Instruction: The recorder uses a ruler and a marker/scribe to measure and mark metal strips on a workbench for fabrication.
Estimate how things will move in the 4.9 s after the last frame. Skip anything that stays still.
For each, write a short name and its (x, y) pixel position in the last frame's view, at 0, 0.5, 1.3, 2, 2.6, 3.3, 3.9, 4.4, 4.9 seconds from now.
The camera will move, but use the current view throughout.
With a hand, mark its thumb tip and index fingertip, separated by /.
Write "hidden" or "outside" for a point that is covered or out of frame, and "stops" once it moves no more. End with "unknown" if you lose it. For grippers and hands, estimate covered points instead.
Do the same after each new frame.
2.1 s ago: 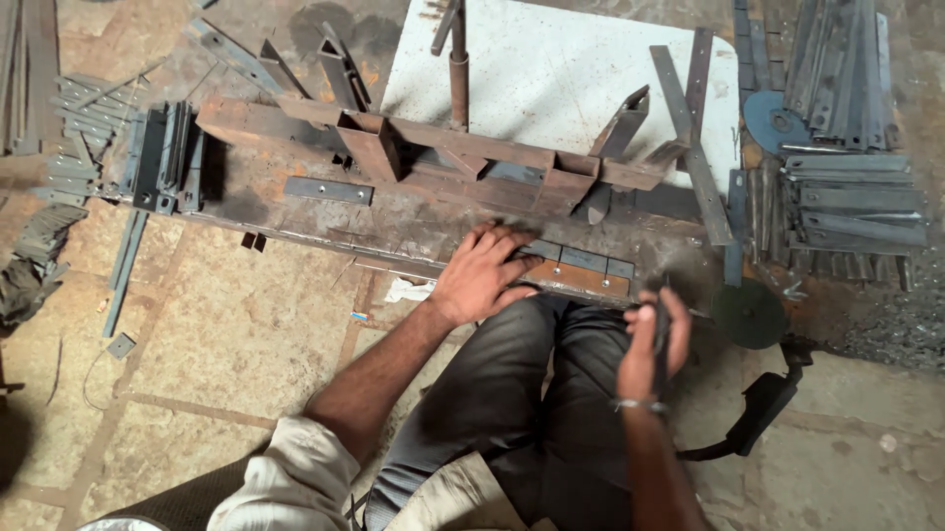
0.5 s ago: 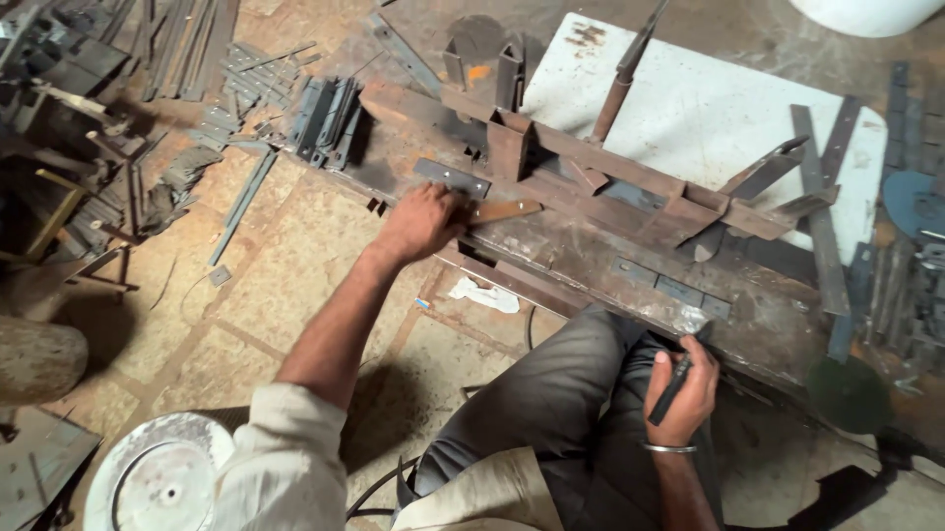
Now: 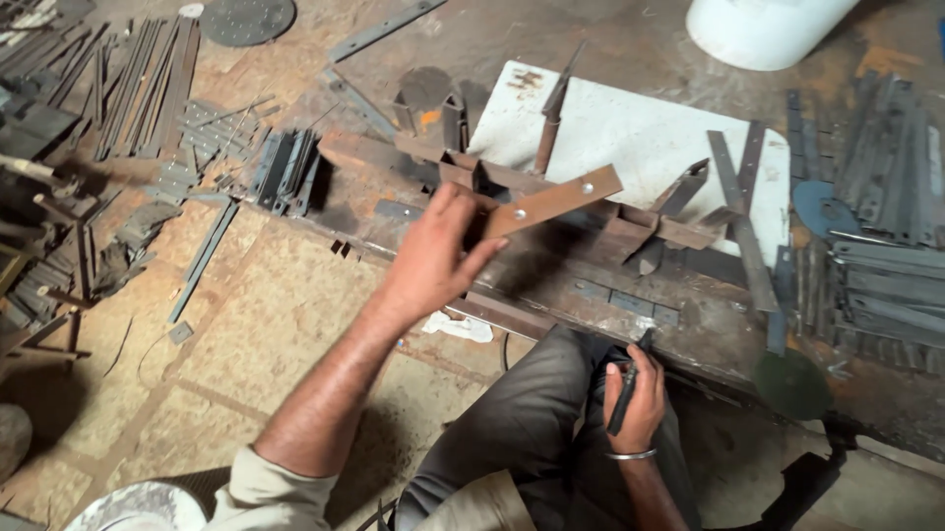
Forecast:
black marker pen: (626, 392) (625, 387) (654, 397) (764, 333) (749, 437) (648, 359) (662, 357) stops
rusty brown strip with holes: (546, 204) (536, 237) (567, 184) stops
blue-grey metal strip: (780, 299) (780, 299) (780, 299) (775, 282) (704, 343) (587, 315) (592, 305) stops
left hand: (501, 244)/(484, 208) (521, 265)/(506, 242) (597, 280)/(597, 267) (594, 285)/(592, 274) (569, 270)/(573, 267) (543, 318)/(535, 293) (546, 311)/(535, 283) stops
right hand: (611, 365)/(632, 346) (613, 362)/(636, 345) (650, 357)/(664, 345) (754, 319)/(788, 310) (716, 394)/(740, 383) (627, 337)/(644, 317) (641, 330)/(660, 314) stops

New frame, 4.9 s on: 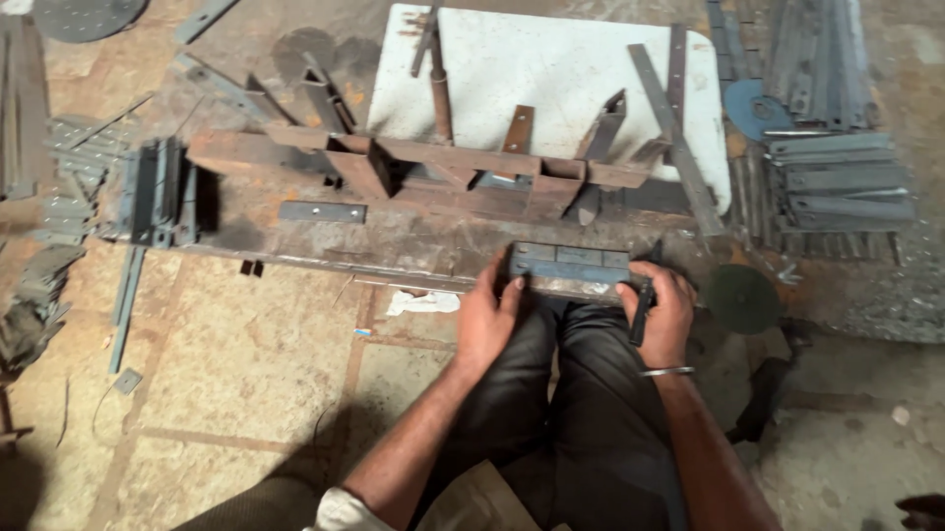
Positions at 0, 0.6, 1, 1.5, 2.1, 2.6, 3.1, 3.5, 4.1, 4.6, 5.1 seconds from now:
black marker pen: (644, 307) (643, 301) (637, 284) (621, 257) (617, 257) (616, 257) (615, 258) (616, 259) (647, 255) (673, 264) (670, 263)
left hand: (519, 280)/(503, 250) (541, 274)/(543, 253) (542, 272)/(543, 253) (541, 273)/(542, 251) (540, 273)/(540, 253) (540, 273)/(539, 254) (540, 273)/(538, 254) (539, 272)/(537, 253) (539, 271)/(540, 250) (547, 266)/(547, 248) (549, 265)/(550, 246)
right hand: (619, 286)/(637, 267) (618, 284)/(637, 262) (605, 271)/(602, 257) (583, 259)/(583, 256) (578, 259)/(580, 255) (578, 262)/(579, 258) (577, 262)/(579, 257) (578, 266)/(578, 260) (605, 264)/(604, 258) (635, 264)/(637, 259) (630, 264)/(631, 257)

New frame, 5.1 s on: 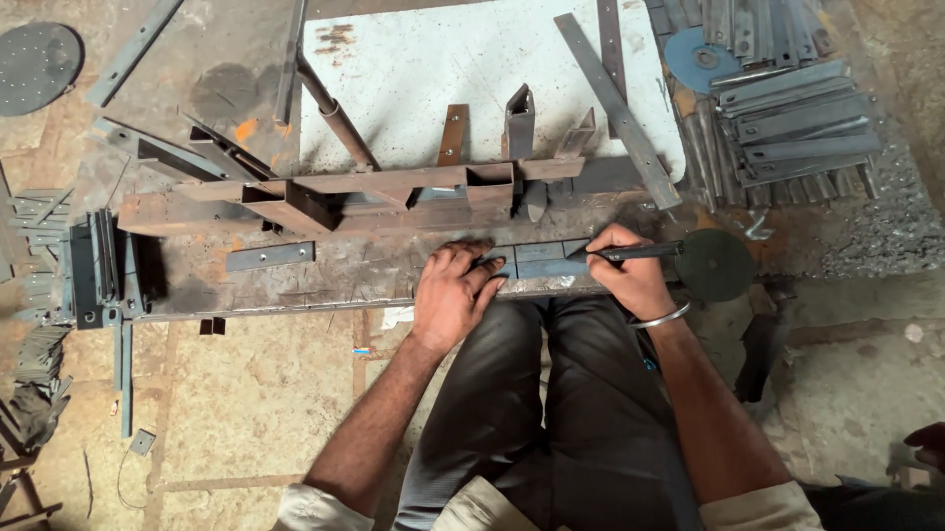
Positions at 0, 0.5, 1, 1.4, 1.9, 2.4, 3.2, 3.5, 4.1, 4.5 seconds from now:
black marker pen: (632, 252) (630, 251) (629, 250) (650, 240) (654, 240) (666, 244) (667, 238) (668, 237) (654, 241) (646, 241)
blue-grey metal strip: (536, 268) (532, 268) (531, 266) (532, 268) (536, 269) (480, 296) (307, 273) stops
dark grey strip with two holes: (270, 255) (270, 255) (270, 255) (270, 255) (270, 255) (270, 255) (281, 254) (258, 276) (186, 265) (194, 267)
left hand: (502, 282)/(499, 261) (501, 281)/(498, 260) (500, 281)/(496, 259) (499, 280)/(495, 258) (506, 301)/(498, 266) (446, 312)/(446, 286) (280, 257)/(270, 232) (257, 273)/(243, 241) (200, 250)/(198, 230) (306, 281)/(306, 254)
right hand: (591, 260)/(590, 253) (592, 261)/(591, 254) (591, 268)/(591, 262) (611, 240)/(607, 234) (619, 235)/(610, 223) (630, 241)/(622, 229) (630, 236)/(624, 226) (627, 235)/(621, 226) (618, 239)/(612, 226) (613, 240)/(606, 229)

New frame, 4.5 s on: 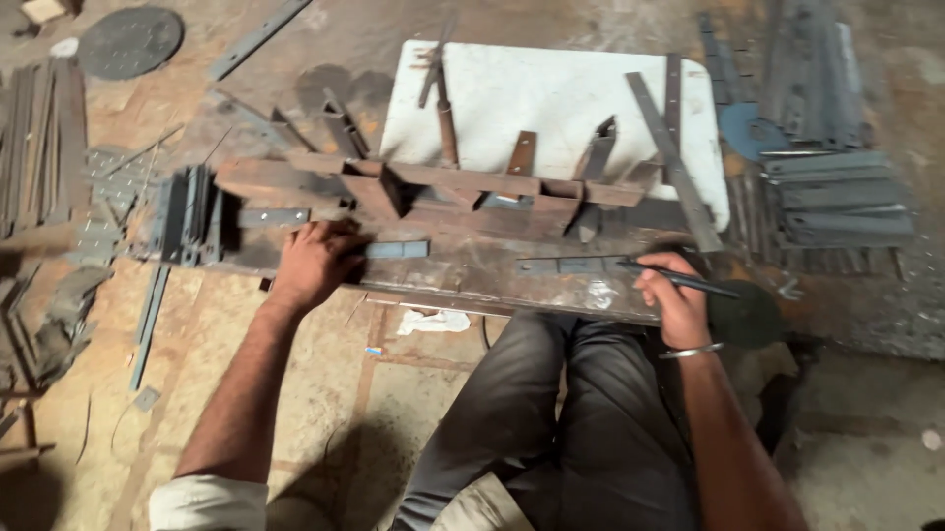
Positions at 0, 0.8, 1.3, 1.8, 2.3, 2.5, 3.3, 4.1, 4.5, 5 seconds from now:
black marker pen: (681, 279) (824, 325) (839, 256) (830, 287) (721, 348) (659, 350) (633, 314) (629, 303) (632, 294) hidden
blue-grey metal strip: hidden hidden (859, 235) (871, 257) (670, 322) (622, 335) (576, 286) (574, 276) (569, 281) (560, 286)
left hand: (361, 260)/(365, 236) (543, 274)/(544, 249) (546, 276)/(540, 254) (543, 266)/(536, 250) (532, 270)/(526, 257) (546, 291)/(546, 273) (525, 294)/(488, 257) (535, 300)/(514, 267) (528, 299)/(506, 271) (520, 303)/(504, 278)
right hand: (649, 273)/(645, 263) (815, 287)/(832, 279) (853, 238)/(850, 216) (843, 274)/(838, 249) (674, 327)/(674, 310) (622, 336)/(613, 312) (621, 300)/(629, 273) (625, 285)/(635, 263) (619, 289)/(631, 249) (599, 293)/(614, 251)

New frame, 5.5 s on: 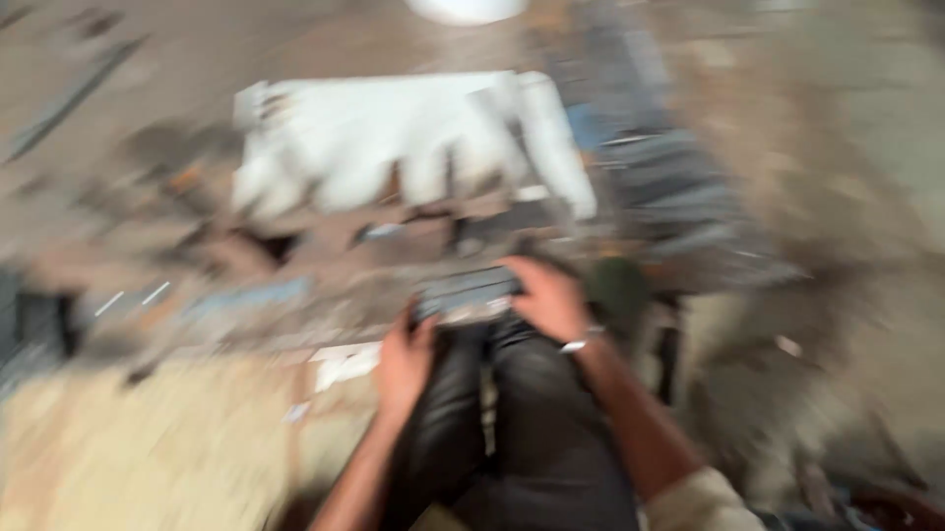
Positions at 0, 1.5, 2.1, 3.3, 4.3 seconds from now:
left hand: (432, 318)/(411, 297) (431, 303)/(417, 284) (437, 309)/(430, 292) (460, 313)/(456, 280) (442, 308)/(441, 294)
right hand: (516, 297)/(506, 259) (486, 297)/(491, 265) (491, 308)/(496, 277) (494, 305)/(499, 273) (485, 297)/(490, 263)

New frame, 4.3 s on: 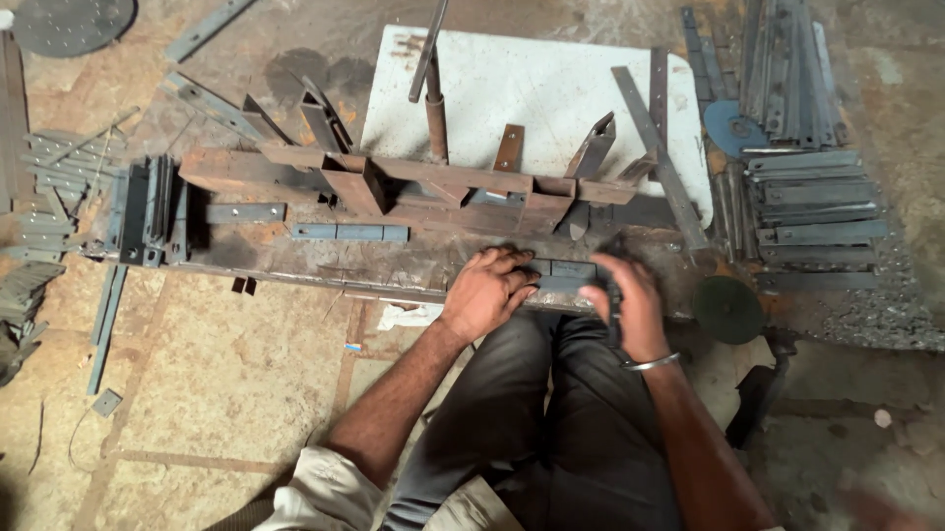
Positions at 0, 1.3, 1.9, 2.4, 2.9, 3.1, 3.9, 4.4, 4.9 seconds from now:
black marker pen: (613, 302) (607, 279) (606, 278) (608, 278) (611, 279) (610, 280) (659, 278) stops
right hand: (580, 292)/(594, 258) (565, 282)/(569, 276) (566, 282)/(568, 277) (568, 285)/(567, 279) (571, 290)/(570, 285) (570, 294)/(569, 288) (617, 282)/(618, 278) stops

